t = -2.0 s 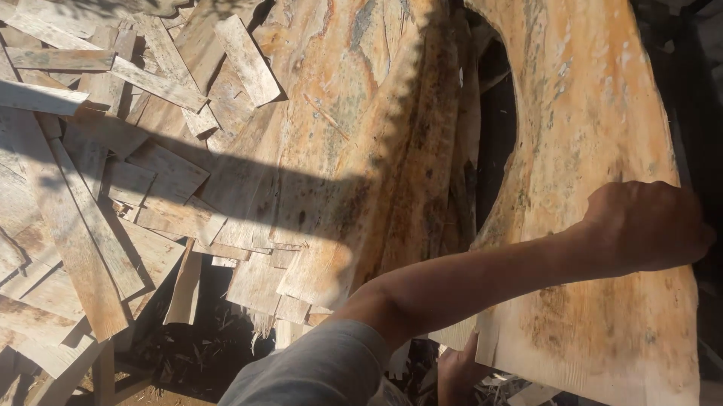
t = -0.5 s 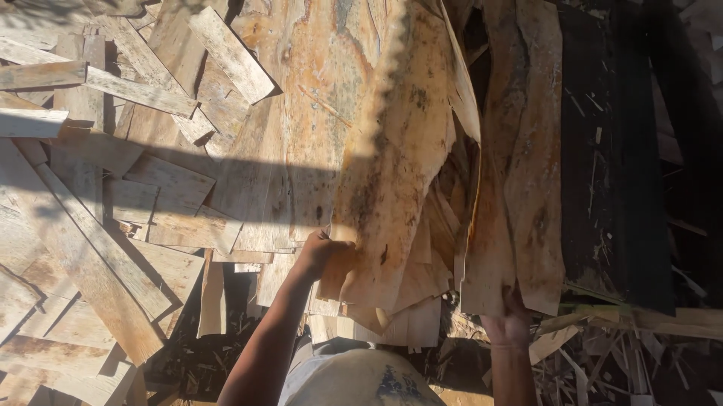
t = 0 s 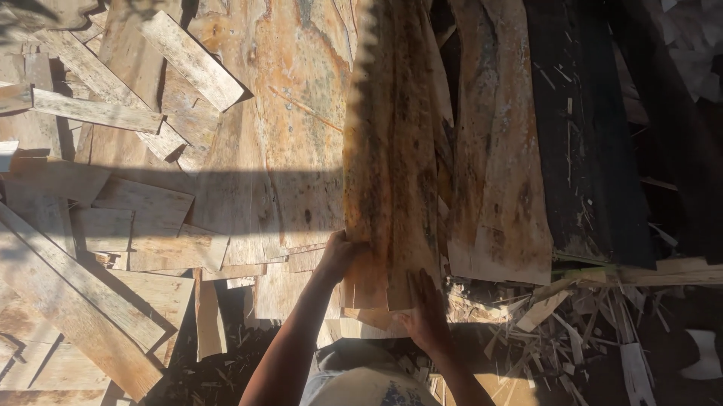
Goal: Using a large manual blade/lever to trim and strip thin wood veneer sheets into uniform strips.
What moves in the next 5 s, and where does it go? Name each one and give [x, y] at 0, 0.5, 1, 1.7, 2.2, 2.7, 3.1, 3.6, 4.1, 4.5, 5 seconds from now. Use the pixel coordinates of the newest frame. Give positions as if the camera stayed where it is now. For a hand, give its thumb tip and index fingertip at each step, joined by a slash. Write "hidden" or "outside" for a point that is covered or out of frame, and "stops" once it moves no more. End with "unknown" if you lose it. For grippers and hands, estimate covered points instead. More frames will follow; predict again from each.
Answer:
large forked veneer sheet with white speckles: [499, 135] [499, 135] [499, 135] [484, 151] [492, 160] [502, 183] [510, 172] [524, 167] [516, 179] [525, 192] [564, 192]
broad tapered veneer sheet: [375, 158] [372, 172] [350, 181] [362, 190] stops
long narrow mottled veneer sheet: [416, 169] [465, 216] [446, 198] [452, 196] [446, 207] [447, 218] stops
left hand: [368, 243]/[372, 237] [341, 241]/[342, 230] [297, 275]/[297, 266] [450, 312]/[450, 278] [451, 283]/[428, 267] [480, 266]/[487, 264] [581, 291]/[576, 297] [489, 295]/[475, 268] [467, 314]/[455, 290] [443, 320]/[424, 296] [471, 309]/[448, 295]
right hand: [396, 317]/[415, 273] [479, 293]/[477, 287] [461, 310]/[460, 301] [490, 291]/[508, 288] [543, 281]/[536, 280] [522, 332]/[550, 304] [543, 332]/[546, 317] [560, 331]/[552, 324] [556, 336]/[549, 327] [575, 350]/[566, 336] [610, 367]/[594, 355]

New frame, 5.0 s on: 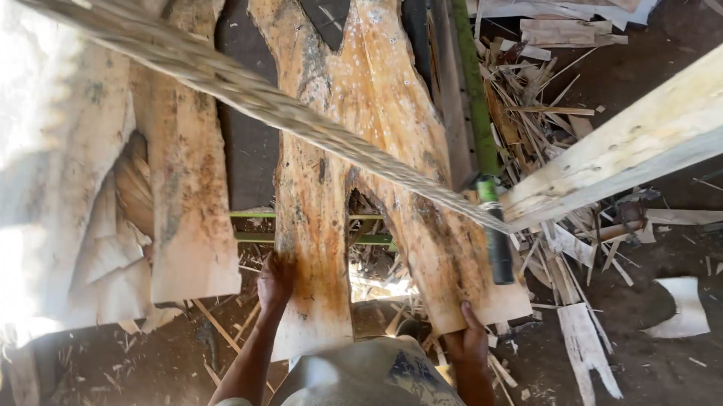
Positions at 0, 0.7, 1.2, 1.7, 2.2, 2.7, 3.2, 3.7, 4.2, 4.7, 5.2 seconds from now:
large forked veneer sheet with white speckles: [350, 118] [385, 113] [366, 117] [358, 111] [352, 110] [354, 119] [352, 109] [340, 108] [348, 96] [347, 110] [355, 93]
green cutting blade lever with black handle: [471, 113] [471, 113] [471, 113] [471, 113] [471, 113] [467, 119] [462, 105] [462, 116] [462, 112] [467, 130] [447, 134]
left hand: [289, 259]/[271, 249] [320, 219]/[311, 219] [284, 217]/[276, 210] [409, 266]/[407, 263] [408, 264]/[405, 260] [410, 261]/[402, 249] [405, 242]/[391, 225] [403, 231]/[390, 216] [394, 204]/[390, 191] [400, 197]/[393, 190] [402, 196]/[392, 183]
right hand: [467, 303]/[459, 294] [476, 292]/[460, 287] [449, 284]/[437, 284] [443, 286]/[427, 291] [446, 301]/[430, 307] [485, 249]/[479, 231] [483, 231]/[489, 220] [463, 250]/[479, 227] [469, 236]/[490, 207] [478, 235]/[496, 212] [448, 257]/[463, 239]

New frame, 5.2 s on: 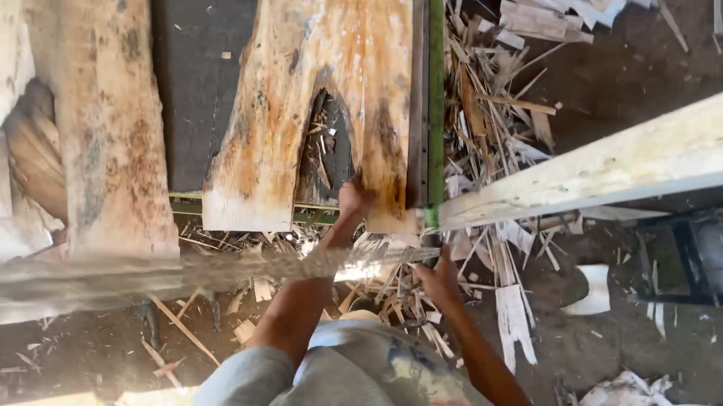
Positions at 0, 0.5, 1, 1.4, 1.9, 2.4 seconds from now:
large forked veneer sheet with white speckles: [328, 62] [326, 67] [322, 73] [322, 73] [321, 59] [321, 47]
green cutting blade lever with black handle: [432, 130] [474, 137] stops
pointed triangular veneer piece: hidden [424, 194] [447, 175] [463, 161] [473, 66] [87, 87]
left hand: [374, 191]/[364, 174] [363, 201]/[350, 187] [307, 270]/[293, 252] [304, 273]/[301, 262] [354, 210]/[360, 184] [252, 212]/[232, 189]
right hand: [418, 265]/[435, 246] [472, 253]/[462, 240] [396, 237]/[412, 224] [486, 244]/[495, 230] [508, 158]/[508, 130] [493, 250]/[494, 246]

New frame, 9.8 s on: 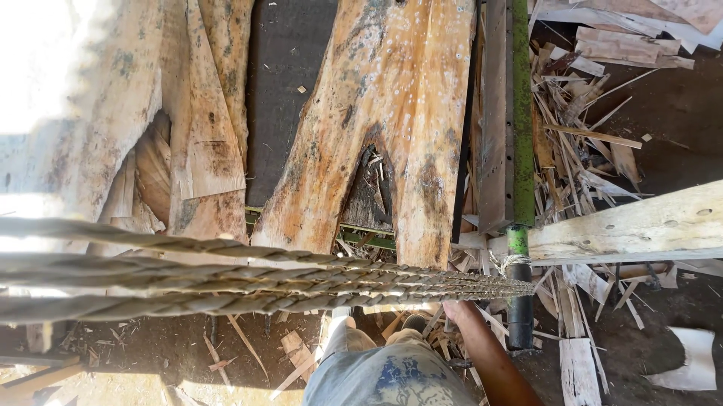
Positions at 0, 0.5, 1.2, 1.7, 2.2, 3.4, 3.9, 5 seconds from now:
large forked veneer sheet with white speckles: [384, 101] [386, 98] [390, 99] [398, 116] [401, 112] [412, 115] [398, 118] [399, 130]
green cutting blade lever with black handle: [514, 141] [514, 141] [514, 141] [514, 141] [514, 141] [506, 132] [493, 136] [484, 138]
right hand: [439, 280]/[436, 269] [423, 272]/[429, 275] [450, 278]/[446, 269] [463, 323]/[471, 306] [516, 299]/[512, 296] [497, 288]/[502, 265] [493, 296]/[500, 267] [483, 291]/[490, 267]

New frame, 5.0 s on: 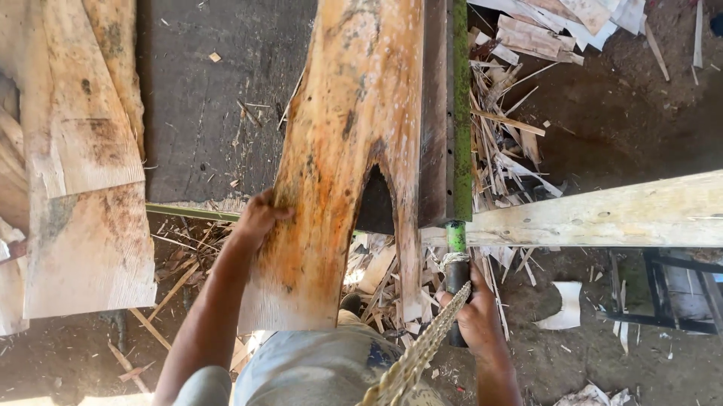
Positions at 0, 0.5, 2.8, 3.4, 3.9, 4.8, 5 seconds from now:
large forked veneer sheet with white speckles: [352, 113] [348, 108] [282, 98] stops
green cutting blade lever with black handle: [452, 135] [452, 132] [489, 121] [489, 121] [489, 121] [481, 102] [477, 102]
long orange veneer strip: hidden hidden [432, 156] [540, 131] [552, 21] [382, 81] [395, 81]
left hand: [292, 212]/[283, 196] [295, 197]/[290, 181] [296, 337]/[293, 324] [365, 222]/[369, 212] [471, 127]/[466, 101] [351, 212]/[348, 186] [357, 221]/[353, 194]
right hand: [442, 296]/[448, 268] [440, 288]/[462, 246] [417, 263]/[418, 244] [509, 288]/[514, 276] [501, 170]/[500, 144] [490, 286]/[470, 259] [451, 295]/[465, 258]

